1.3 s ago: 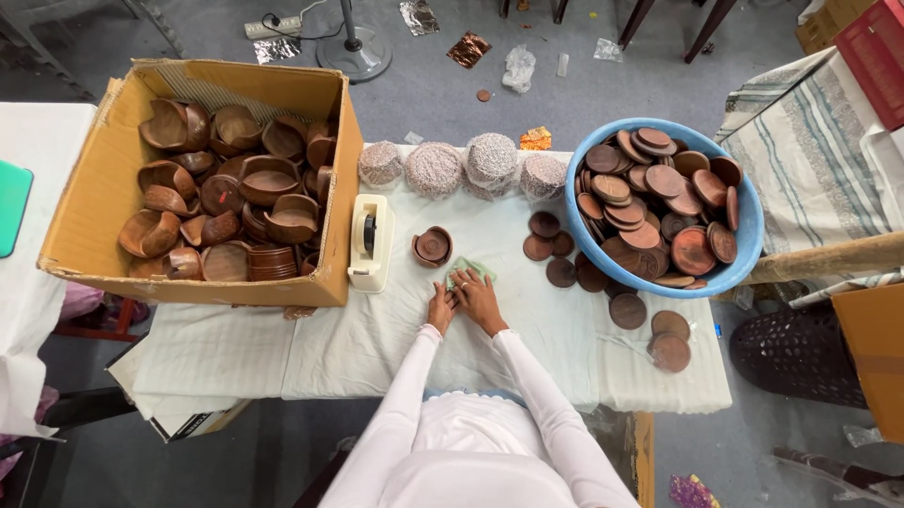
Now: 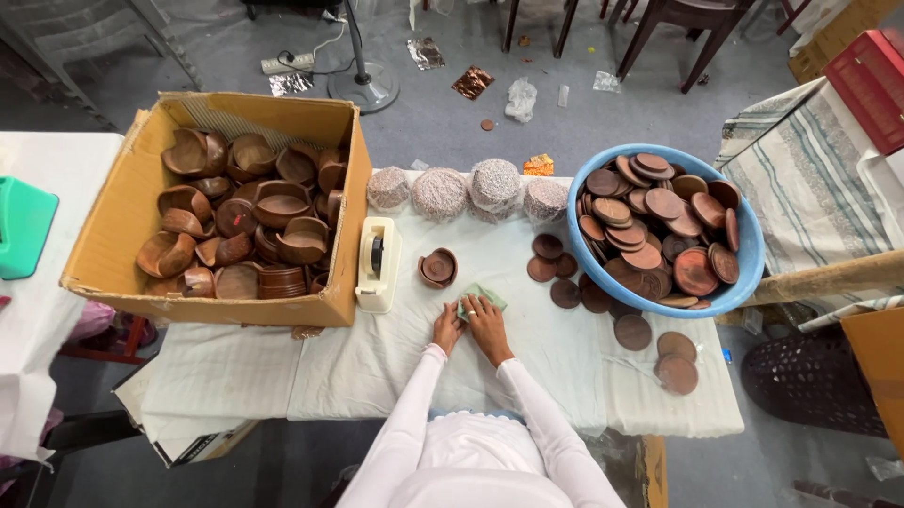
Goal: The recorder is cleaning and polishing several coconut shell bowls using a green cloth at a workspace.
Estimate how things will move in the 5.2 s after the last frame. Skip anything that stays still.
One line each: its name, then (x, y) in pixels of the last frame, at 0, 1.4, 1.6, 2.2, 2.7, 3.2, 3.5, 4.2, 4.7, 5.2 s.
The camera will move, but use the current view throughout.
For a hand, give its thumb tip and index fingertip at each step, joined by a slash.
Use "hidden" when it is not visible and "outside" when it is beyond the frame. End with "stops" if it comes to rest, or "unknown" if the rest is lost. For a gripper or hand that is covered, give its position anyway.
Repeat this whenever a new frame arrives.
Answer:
green cloth: (482, 298) (475, 312) (474, 314) (466, 311) (468, 307) (470, 313) (462, 304) (470, 299) (474, 328) (467, 322)
round brown wooden coaster: hidden (471, 325) (470, 321) (476, 308) (472, 300) (476, 310) hidden hidden hidden (482, 311)
left hand: (444, 299)/(461, 294) (466, 316)/(465, 298) (474, 327)/(468, 302) (472, 324)/(470, 297) (455, 301)/(470, 303) (451, 298)/(467, 303) (446, 300)/(466, 303) stops
right hand: (472, 317)/(464, 294) (473, 322)/(470, 303) (477, 318)/(472, 300) (471, 312)/(469, 298) (472, 311)/(467, 290) (467, 328)/(457, 308) (462, 305)/(467, 286) (472, 300)/(479, 279) (480, 329)/(471, 304) (454, 328)/(448, 304)

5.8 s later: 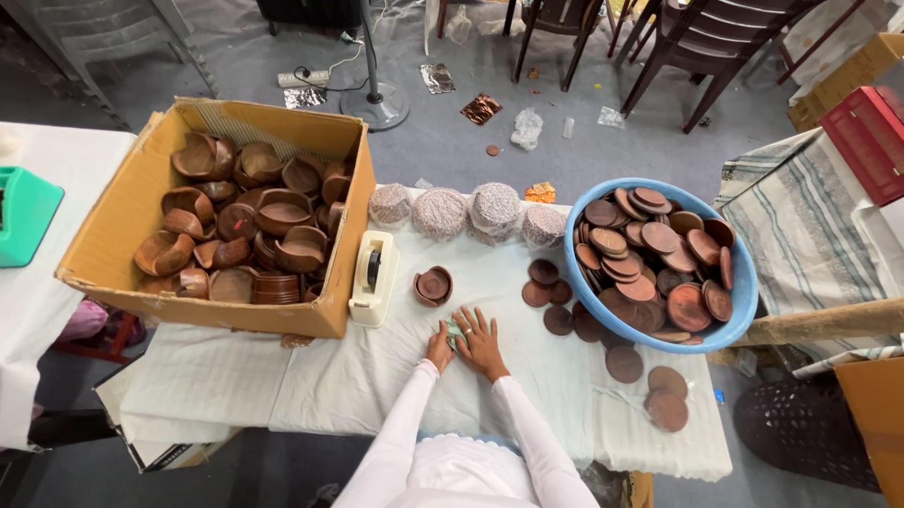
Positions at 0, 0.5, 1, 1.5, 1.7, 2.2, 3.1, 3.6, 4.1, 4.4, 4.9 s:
green cloth: (453, 332) (462, 340) (453, 344) (464, 320) (451, 338) (451, 328) (453, 341) (467, 326) (453, 353) (490, 356) (492, 356)
round brown wooden coaster: (474, 330) (470, 330) (473, 331) hidden hidden hidden (474, 333) (467, 333) (473, 331) (469, 326) (437, 289)
left hand: (441, 315)/(459, 318) (437, 316)/(462, 319) (433, 318)/(458, 319) (442, 318)/(465, 319) (439, 318)/(457, 320) (440, 319)/(459, 318) (442, 321)/(451, 320) (443, 320)/(461, 320) (440, 318)/(457, 319) (465, 324)/(463, 315) (438, 304)/(444, 289)
right hand: (456, 337)/(453, 312) (467, 347)/(463, 323) (455, 352)/(448, 330) (467, 324)/(469, 303) (454, 336)/(451, 315) (449, 331)/(446, 312) (448, 347)/(444, 325) (468, 327)/(472, 305) (456, 352)/(448, 330) (493, 365)/(484, 345) (498, 364)/(492, 344)

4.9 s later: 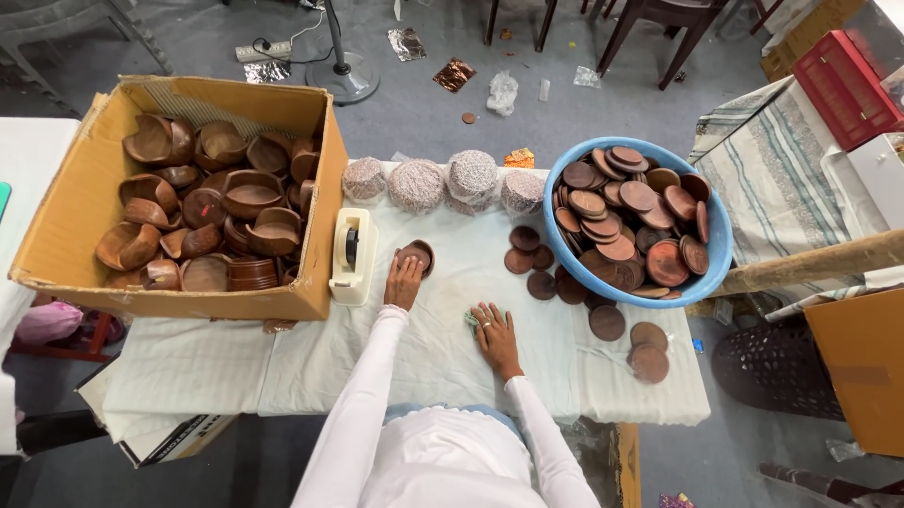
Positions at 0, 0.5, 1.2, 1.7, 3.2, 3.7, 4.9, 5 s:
green cloth: (472, 319) (474, 315) (474, 290) (517, 224) (437, 269) (439, 307) (429, 302) (428, 302)
round reddish-brown wooden coaster: (518, 260) (518, 260) (479, 281) (488, 283) stops
round dark brown wooden coaster: (524, 238) (524, 238) (524, 238) (514, 219) hidden hidden hidden (445, 296)
left hand: (416, 273)/(420, 258) (413, 275)/(421, 257) (426, 283)/(420, 260) (443, 309)/(437, 282) (426, 287)/(453, 299) (424, 283)/(447, 289) (423, 289)/(441, 286) (414, 290)/(437, 289)
right hand: (478, 327)/(472, 307) (480, 317)/(475, 301) (471, 301)/(468, 282) (511, 223)/(524, 200) (431, 293)/(433, 265) (438, 320)/(438, 304) (430, 305)/(426, 289) (431, 314)/(423, 296)

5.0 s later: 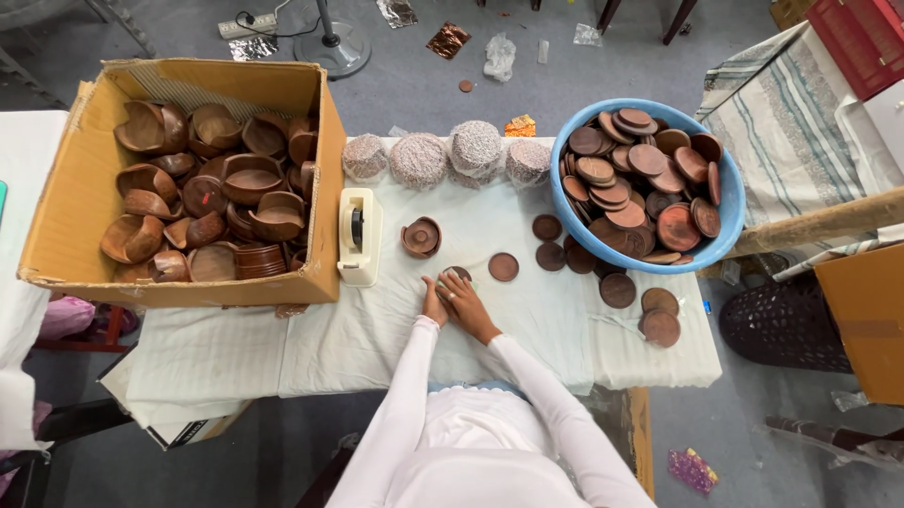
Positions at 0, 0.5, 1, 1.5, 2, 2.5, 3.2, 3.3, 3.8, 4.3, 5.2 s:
green cloth: (442, 286) (461, 284) (448, 288) (443, 278) (445, 288) (444, 283) (453, 286) (462, 277) (445, 286) (436, 281) (442, 278)
round dark brown wooden coaster: (456, 278) (455, 279) (454, 280) (454, 279) (454, 277) (455, 277) (456, 278) (451, 279) (448, 279) (445, 282) (441, 288)
right hand: (446, 299)/(437, 281) (451, 299)/(445, 276) (458, 307)/(440, 290) (440, 291)/(439, 269) (447, 298)/(436, 277) (447, 295)/(439, 273) (456, 298)/(448, 277) (458, 288)/(454, 267) (445, 298)/(439, 277) (433, 292)/(426, 275) (444, 288)/(438, 270)

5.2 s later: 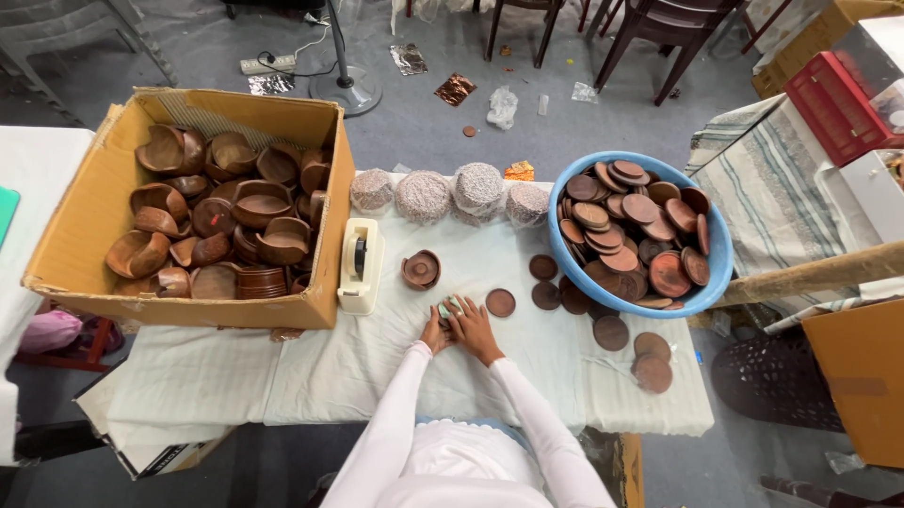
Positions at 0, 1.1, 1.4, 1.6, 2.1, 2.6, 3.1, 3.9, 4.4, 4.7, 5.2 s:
green cloth: (446, 309) (447, 314) (452, 300) (443, 308) (448, 303) (452, 321) (446, 325) (457, 314) (448, 330) (439, 313) (440, 315)

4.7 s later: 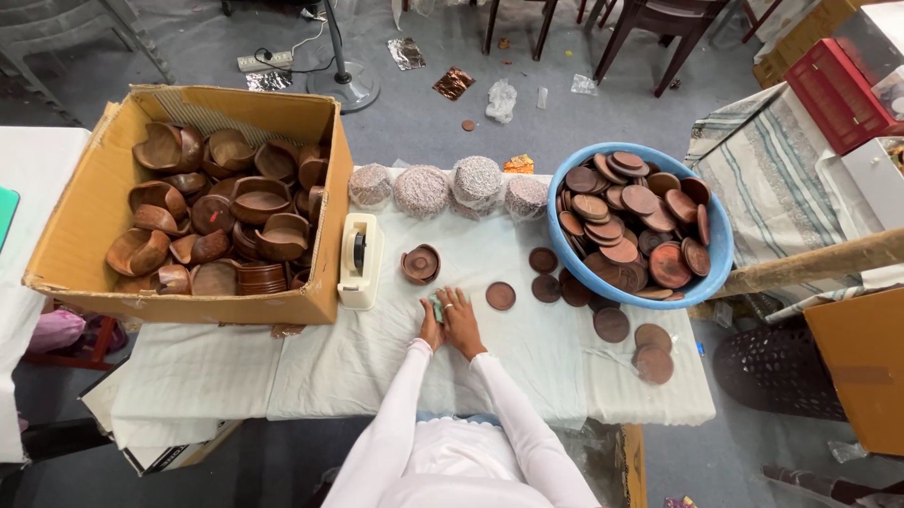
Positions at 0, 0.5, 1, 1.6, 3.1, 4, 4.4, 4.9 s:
green cloth: (438, 306) (439, 309) (443, 308) (457, 314) (454, 298) (450, 296) (445, 300) (454, 293)
left hand: (421, 293)/(449, 288) (420, 295)/(447, 294) (418, 296)/(450, 296) (417, 295)/(455, 295) (458, 313)/(455, 295) stops
right hand: (441, 310)/(436, 289) (441, 307)/(434, 290) (448, 308)/(441, 289) (455, 322)/(443, 302) (463, 304)/(455, 287) (461, 304)/(448, 289) (456, 308)/(442, 296) (458, 302)/(449, 287)

